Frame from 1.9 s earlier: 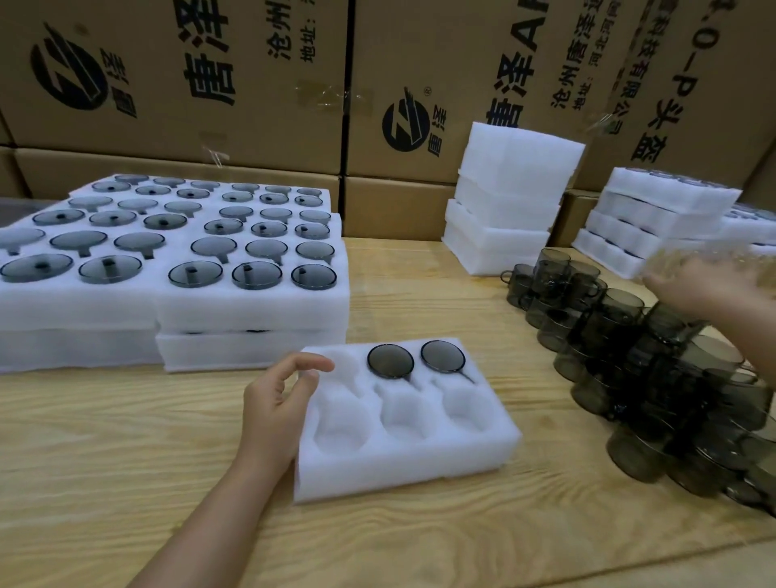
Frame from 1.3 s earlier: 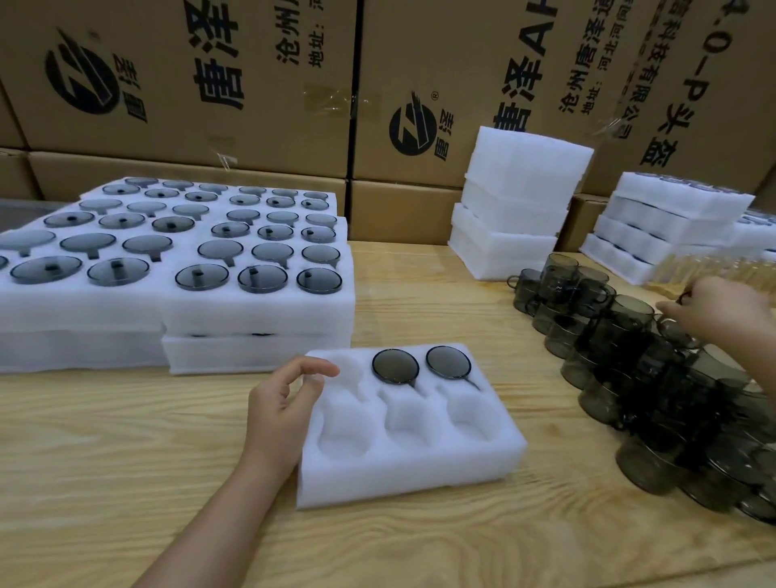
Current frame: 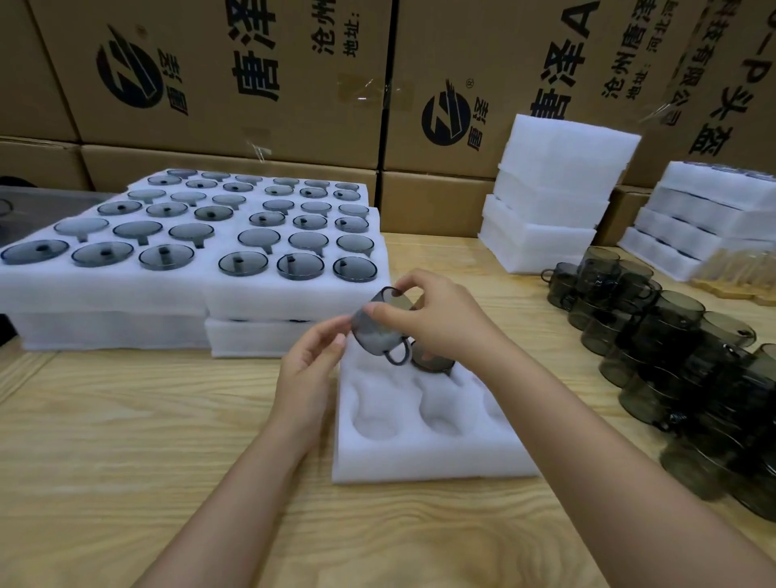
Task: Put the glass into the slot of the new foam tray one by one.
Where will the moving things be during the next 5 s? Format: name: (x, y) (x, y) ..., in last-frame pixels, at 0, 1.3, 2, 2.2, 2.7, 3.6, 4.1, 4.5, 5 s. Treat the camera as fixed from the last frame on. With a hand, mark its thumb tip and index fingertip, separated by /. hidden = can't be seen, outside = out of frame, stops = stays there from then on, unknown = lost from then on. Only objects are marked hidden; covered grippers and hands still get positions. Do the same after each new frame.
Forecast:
smoky glass cup with handle: (382, 324) (370, 357) (377, 356) stops
smoky glass cup with handle: hidden hidden hidden hidden hidden (524, 392) (516, 400) (514, 405) (511, 411)
left hand: (341, 335)/(354, 321) (355, 351)/(372, 331) (362, 363)/(375, 340) (362, 365)/(375, 342) (364, 367)/(380, 356) stops
right hand: (366, 303)/(390, 291) (349, 371)/(366, 327) (555, 284)/(571, 263) (629, 318)/(655, 311) (653, 320)/(658, 332) (523, 400)/(510, 361) (496, 415)/(481, 369) (448, 365)/(445, 328) (477, 342)/(472, 325)

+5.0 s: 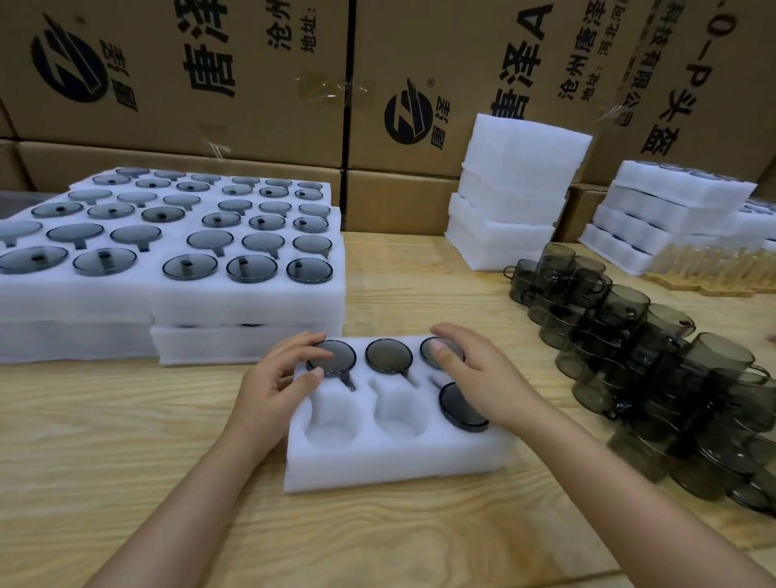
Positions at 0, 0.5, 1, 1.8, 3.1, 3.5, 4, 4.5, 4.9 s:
smoky glass cup with handle: hidden hidden hidden (487, 268) (405, 395) (392, 394) (389, 413) (399, 409) (399, 409)
smoky glass cup with handle: (643, 451) (643, 451) (643, 451) (643, 451) (643, 451) (643, 451) (643, 451) (643, 451) (626, 444)
left hand: (320, 373)/(333, 360) (318, 373)/(331, 360) (317, 374)/(331, 362) (319, 377)/(333, 356) (321, 369)/(315, 334) (323, 368)/(320, 336) (416, 444)/(406, 347) (373, 401)/(379, 379) (314, 385)/(338, 356)
right hand: (431, 341)/(428, 324) (543, 283)/(559, 254) (547, 287)/(547, 274) (501, 283)/(477, 278) (380, 391)/(393, 363) (362, 408)/(367, 360) (360, 492)/(372, 350) (380, 428)/(406, 343) (602, 448)/(644, 437)

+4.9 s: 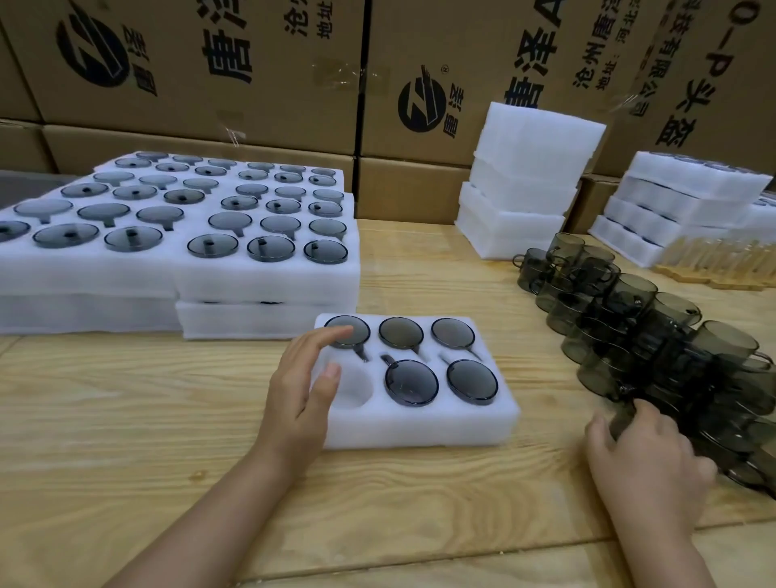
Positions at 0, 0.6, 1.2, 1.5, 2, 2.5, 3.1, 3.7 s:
white six-slot foam tray: (410, 379) (410, 379) (409, 379) (408, 379) (409, 378) (412, 379) (402, 378) (471, 286)
smoky glass cup with handle: (348, 332) (348, 332) (348, 332) (348, 332) (348, 332) (348, 332) (348, 332) (391, 221)
smoky glass cup with handle: (472, 382) (472, 382) (472, 382) (472, 382) (472, 382) (472, 382) (472, 382) (542, 295)
smoky glass cup with handle: (411, 383) (411, 383) (411, 383) (411, 383) (411, 383) (411, 383) (411, 383) (474, 287)
smoky glass cup with handle: (628, 423) (558, 404) (495, 320) (347, 367) (346, 375) (335, 390) (345, 383) (399, 282)
left hand: (333, 355)/(354, 330) (334, 355)/(355, 335) (326, 338)/(350, 321) (304, 333)/(334, 318) (328, 358)/(344, 327) (319, 376)/(330, 311) (322, 363)/(320, 341) (424, 324)/(362, 243)
right hand: (604, 426)/(646, 417) (547, 421)/(555, 406) (460, 324)/(480, 279) (317, 363)/(324, 320) (318, 365)/(311, 341) (322, 361)/(314, 324) (437, 334)/(468, 296) (574, 288)/(539, 261)

